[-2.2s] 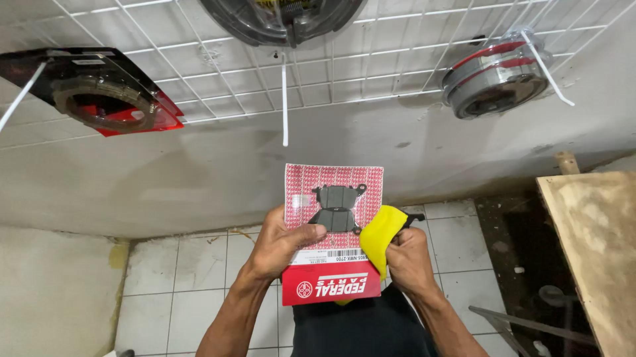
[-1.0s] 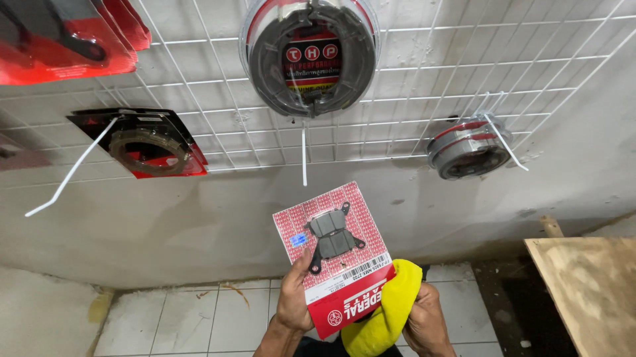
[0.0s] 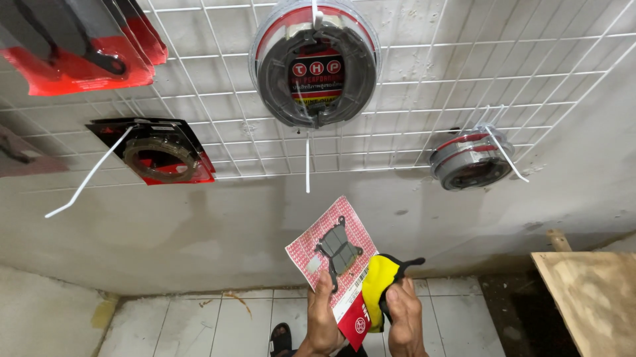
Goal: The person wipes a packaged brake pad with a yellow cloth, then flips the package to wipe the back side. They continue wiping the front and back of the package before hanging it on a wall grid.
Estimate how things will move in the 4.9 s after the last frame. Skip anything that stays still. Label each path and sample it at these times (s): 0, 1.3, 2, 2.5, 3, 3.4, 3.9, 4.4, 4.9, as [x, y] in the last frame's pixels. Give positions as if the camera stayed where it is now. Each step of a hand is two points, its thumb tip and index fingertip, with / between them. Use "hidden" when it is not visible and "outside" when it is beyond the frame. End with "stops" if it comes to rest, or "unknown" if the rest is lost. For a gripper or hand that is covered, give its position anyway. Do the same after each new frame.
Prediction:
red and white brake pad package: [337, 266] [347, 265] [345, 267] [345, 265] [347, 261] stops
yellow and grey cloth: [382, 286] [412, 294] [410, 297] [411, 294] stops
left hand: [321, 276]/[340, 253] [357, 302]/[349, 267] [354, 302]/[346, 268] [354, 302]/[346, 264] [347, 283]/[344, 255] [344, 279]/[344, 254] [342, 278]/[341, 253] [343, 277]/[341, 252] [345, 276]/[343, 248]
right hand: [392, 299]/[371, 293] [373, 301]/[356, 277] [366, 301]/[354, 276] [365, 298]/[354, 275] [369, 300]/[354, 276] stops

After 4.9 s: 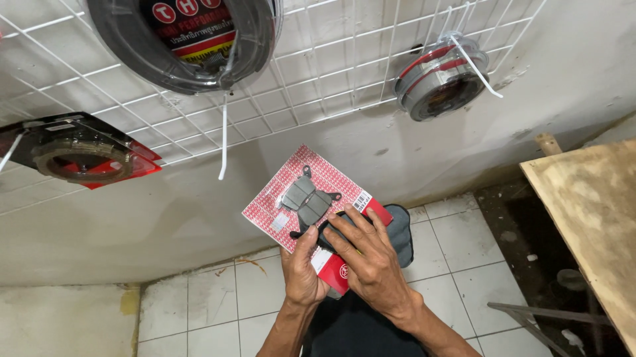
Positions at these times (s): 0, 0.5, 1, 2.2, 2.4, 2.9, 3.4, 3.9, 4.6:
red and white brake pad package: [315, 213] [311, 211] [330, 215] [330, 198] [316, 193] [308, 198] [305, 199] [317, 217] [345, 241]
yellow and grey cloth: [388, 234] [368, 258] [354, 236] [339, 246] [340, 254] [372, 234] [360, 256] [406, 232] [382, 184]
left hand: [314, 233]/[309, 206] [291, 230]/[304, 205] [303, 231]/[331, 221] [303, 216]/[324, 197] [287, 212]/[312, 188] [304, 220]/[294, 196] [327, 224]/[304, 202] [321, 248]/[310, 214] [334, 265]/[336, 237]
right hand: [345, 253]/[326, 232] [384, 237]/[377, 227] [348, 251]/[337, 233] [334, 246]/[334, 232] [341, 265]/[336, 248] [395, 223]/[363, 217] [364, 247]/[359, 231] [422, 205]/[419, 194] [373, 197]/[372, 199]

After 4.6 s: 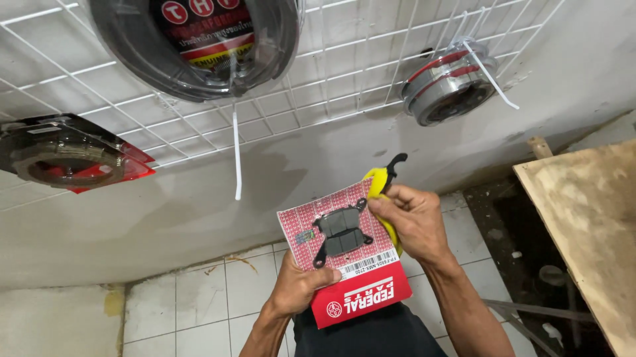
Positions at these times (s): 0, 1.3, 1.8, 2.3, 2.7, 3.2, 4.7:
red and white brake pad package: [345, 251] [356, 254] [349, 256] [369, 275] [369, 275] [358, 261] [369, 270]
yellow and grey cloth: [383, 193] [354, 234] [372, 231] [351, 230] [349, 228] [361, 252] [363, 221]
left hand: [333, 276]/[335, 246] [344, 281]/[350, 261] [336, 284]/[343, 253] [353, 296]/[362, 267] [353, 297]/[361, 266] [349, 287]/[352, 266] [354, 297]/[364, 268]
right hand: [374, 207]/[373, 209] [359, 248]/[353, 231] [374, 249]/[363, 236] [357, 244]/[350, 234] [359, 242]/[351, 232] [356, 270]/[348, 260] [367, 240]/[369, 235]

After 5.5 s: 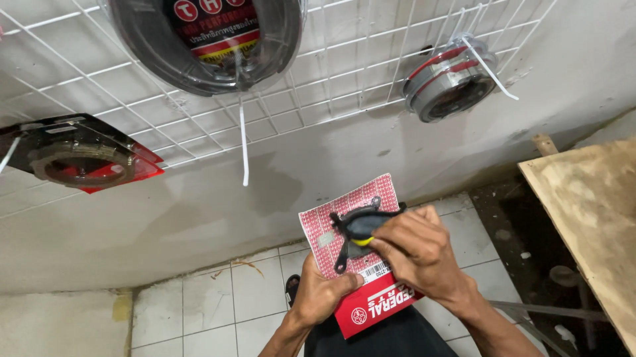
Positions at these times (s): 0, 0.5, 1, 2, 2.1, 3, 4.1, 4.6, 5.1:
red and white brake pad package: [361, 254] [365, 257] [365, 259] [372, 264] [374, 267] [372, 266] [365, 256] [362, 256] [360, 259]
yellow and grey cloth: [366, 225] [373, 216] [367, 213] [364, 247] [360, 241] [377, 211] [348, 229] [344, 250] [351, 230]
left hand: [354, 282]/[355, 252] [358, 285]/[363, 258] [362, 288]/[363, 260] [360, 290]/[365, 266] [359, 293]/[366, 262] [362, 293]/[367, 262] [352, 285]/[357, 256] [352, 285]/[358, 264] [351, 289]/[359, 255]
right hand: [374, 244]/[372, 241] [375, 234]/[374, 227] [371, 231]/[370, 226] [367, 260]/[352, 259] [373, 253]/[360, 249] [386, 229]/[378, 218] [359, 244]/[345, 233] [361, 260]/[344, 244] [362, 244]/[346, 228]

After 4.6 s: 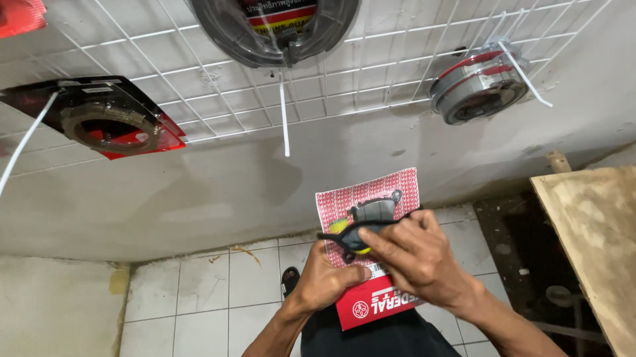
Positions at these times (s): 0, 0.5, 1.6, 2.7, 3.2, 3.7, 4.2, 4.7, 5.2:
red and white brake pad package: [374, 247] [373, 249] [360, 240] [374, 248] [369, 244] [376, 264] [352, 254] [362, 246] [342, 229]
yellow and grey cloth: [358, 238] [367, 218] [380, 201] [383, 198] [391, 195] [392, 211] [434, 226] [391, 216] [388, 234]
left hand: [361, 275]/[370, 254] [361, 278]/[372, 245] [354, 269]/[361, 245] [362, 275]/[366, 255] [362, 272]/[365, 250] [364, 274]/[366, 254] [334, 274]/[339, 245] [345, 270]/[353, 239] [338, 256]/[339, 236]
right hand: [374, 250]/[360, 232] [376, 235]/[364, 216] [382, 225]/[382, 197] [393, 212]/[391, 194] [402, 215]/[398, 197] [379, 216]/[371, 201] [449, 193]/[453, 177] [399, 227]/[389, 219] [399, 254]/[391, 236]

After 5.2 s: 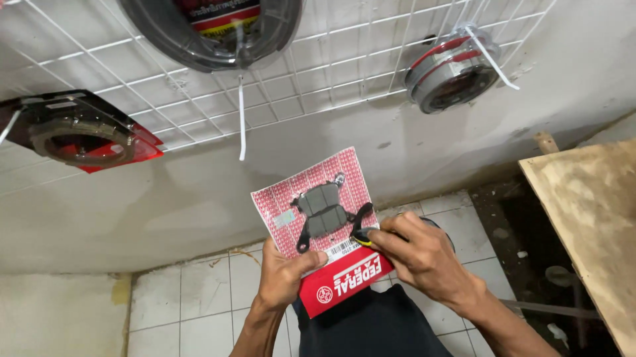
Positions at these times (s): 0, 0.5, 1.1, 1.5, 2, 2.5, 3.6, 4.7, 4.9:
red and white brake pad package: [322, 230] [305, 210] [339, 213] [330, 213] [327, 216] [315, 220] [305, 212] [344, 239] [341, 236]
yellow and grey cloth: [368, 231] [428, 289] [345, 268] [353, 255] [353, 259] [453, 202] [374, 262] [396, 236] [401, 224]
left hand: [319, 257]/[319, 237] [313, 239]/[308, 223] [343, 247]/[341, 239] [341, 256]/[339, 243] [334, 253]/[336, 251] [318, 248]/[311, 222] [314, 245]/[308, 249] [278, 250]/[336, 225] [297, 241]/[334, 222]
right hand: [380, 250]/[370, 233] [475, 259]/[463, 254] [362, 239]/[368, 223] [355, 248]/[353, 232] [361, 245]/[355, 235] [456, 201]/[451, 200] [379, 245]/[374, 247] [409, 232]/[407, 228] [408, 218]/[404, 201]

